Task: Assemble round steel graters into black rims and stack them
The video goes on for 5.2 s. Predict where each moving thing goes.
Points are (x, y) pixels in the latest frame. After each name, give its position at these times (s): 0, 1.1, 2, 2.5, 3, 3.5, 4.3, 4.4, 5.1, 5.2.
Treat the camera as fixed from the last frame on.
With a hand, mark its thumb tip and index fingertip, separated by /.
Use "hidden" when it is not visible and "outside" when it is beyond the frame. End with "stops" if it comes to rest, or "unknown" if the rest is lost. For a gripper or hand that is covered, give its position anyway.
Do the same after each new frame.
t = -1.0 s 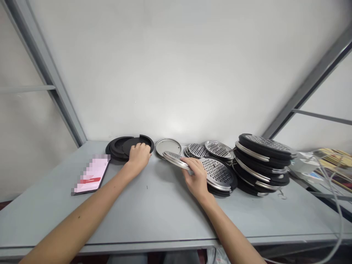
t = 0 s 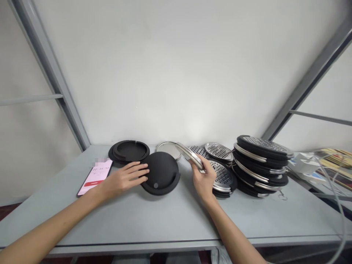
round perforated steel grater: (189, 155) (177, 161) (171, 181) (167, 179) (166, 179) stops
black plastic rim: (160, 173) (162, 179) (158, 180) (158, 180) (159, 181) (161, 180) stops
left hand: (137, 181)/(150, 180) (144, 188)/(156, 185) (153, 194)/(155, 168) (151, 198)/(157, 173) (152, 198)/(156, 174) (154, 198)/(154, 167) (154, 195)/(155, 166) (155, 195)/(155, 166) (154, 198)/(154, 165) (154, 198)/(154, 165)
right hand: (192, 161)/(195, 156) (182, 168)/(181, 161) (180, 189)/(172, 185) (184, 194)/(168, 185) (183, 193)/(166, 187) (176, 198)/(166, 184) (173, 202)/(174, 168) stops

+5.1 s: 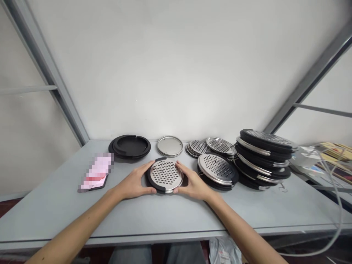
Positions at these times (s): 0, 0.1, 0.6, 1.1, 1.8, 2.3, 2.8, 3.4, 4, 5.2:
round perforated steel grater: (166, 175) (167, 175) (164, 171) (166, 169) (176, 163) (227, 140) (218, 148) (217, 159) (218, 160) (222, 161)
black plastic rim: (164, 176) (165, 177) (162, 173) (165, 172) (175, 165) (226, 143) (217, 152) (216, 162) (217, 163) (220, 164)
left hand: (156, 192)/(156, 160) (157, 193)/(156, 160) (157, 188)/(157, 163) (150, 177)/(155, 168) (150, 178)/(152, 164) (147, 173)/(152, 167) (147, 173)/(151, 171) (147, 173)/(151, 173) (148, 174)/(151, 174) (148, 174)/(150, 177)
right hand: (175, 194)/(175, 163) (175, 194)/(175, 163) (171, 192)/(172, 163) (178, 180)/(179, 160) (186, 172)/(184, 161) (229, 152)/(231, 141) (223, 164)/(218, 156) (224, 178)/(219, 169) (220, 178)/(216, 170) (229, 183)/(229, 173)

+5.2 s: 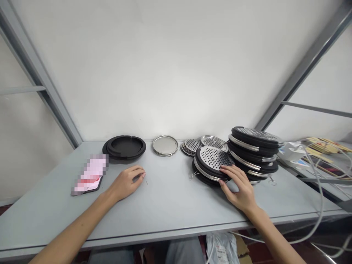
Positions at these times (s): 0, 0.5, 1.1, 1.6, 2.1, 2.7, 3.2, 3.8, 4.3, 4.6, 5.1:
plain round steel tray: (164, 145) (164, 145) (164, 146) (164, 146) (164, 146) (163, 145) (162, 144) (162, 146) (162, 144) (166, 141) (155, 171)
left hand: (143, 175)/(146, 177) (142, 173)/(144, 176) (142, 172)/(144, 175) (142, 173)/(145, 176) (143, 173)/(145, 176) (165, 155)/(151, 140) (165, 154)/(152, 141) (167, 154)/(151, 142) (168, 156)/(156, 143) (166, 155)/(157, 145) (139, 161)/(145, 158)
right hand: (222, 179)/(221, 170) (171, 168)/(166, 160) (164, 153)/(163, 156) (165, 153)/(163, 155) (164, 155)/(162, 156) (164, 153)/(161, 153) (164, 147)/(162, 150) (165, 152)/(163, 153) (168, 146)/(166, 148) (179, 138)/(177, 140) (168, 174)/(167, 176)

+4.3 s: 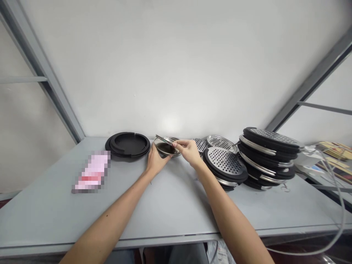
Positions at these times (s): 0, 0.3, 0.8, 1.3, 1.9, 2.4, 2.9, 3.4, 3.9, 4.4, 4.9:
plain round steel tray: (167, 142) (173, 139) (161, 171) (163, 175) (163, 175) (162, 181) (161, 181) (162, 182) (163, 178) (166, 183) (166, 183)
toothed steel insert disc: (200, 144) (200, 144) (200, 144) (199, 144) (197, 144) (166, 167) (164, 177) (162, 182) (164, 177) (166, 182) (166, 182)
left hand: (173, 155)/(161, 141) (170, 154)/(161, 143) (143, 160)/(149, 156) (155, 172)/(158, 165) (154, 173)/(158, 167) (150, 168)/(156, 158) (149, 168)/(157, 162) (147, 170)/(156, 163) (146, 175)/(158, 166) (161, 196)/(160, 169) (160, 206)/(160, 168)
right hand: (174, 144)/(171, 147) (187, 136)/(184, 138) (175, 175)/(172, 176) (184, 147)/(183, 144) (193, 146)/(194, 141) (173, 180)/(166, 163) (172, 191)/(163, 184) (169, 193)/(160, 189) (178, 171)/(173, 165) (172, 175)/(171, 168) (169, 178)/(168, 166)

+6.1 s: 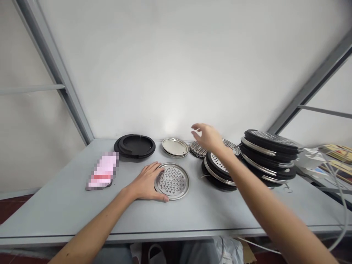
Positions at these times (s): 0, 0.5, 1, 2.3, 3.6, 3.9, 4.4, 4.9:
round perforated steel grater lid: (230, 147) (222, 144) hidden (175, 177) (175, 178) (177, 177) (180, 177) (181, 177)
black plastic rim: (133, 146) (133, 146) (133, 146) (133, 146) (133, 146) (133, 146) (133, 145) (123, 140)
left hand: (166, 203)/(166, 169) (166, 203)/(166, 168) (166, 203)/(166, 168) (167, 196)/(161, 165) (171, 197)/(169, 167) (163, 182)/(164, 164) (128, 154)/(131, 149) (117, 152)/(123, 148)
right hand: (193, 135)/(191, 131) (215, 149)/(216, 145) unknown

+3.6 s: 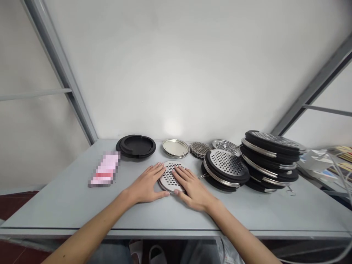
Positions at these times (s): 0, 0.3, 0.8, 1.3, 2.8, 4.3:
black plastic rim: (134, 146) (134, 146) (134, 145) (124, 140) (166, 176) (169, 177)
left hand: (169, 196)/(168, 167) (161, 181)/(163, 163) (129, 153)/(132, 148) (118, 151)/(124, 147) (162, 197)/(163, 161) (158, 195)/(158, 158)
right hand: (176, 191)/(173, 171) (175, 197)/(173, 171) (175, 199)/(174, 170) (176, 198)/(172, 179) (182, 194)/(174, 190) (177, 195)/(176, 166)

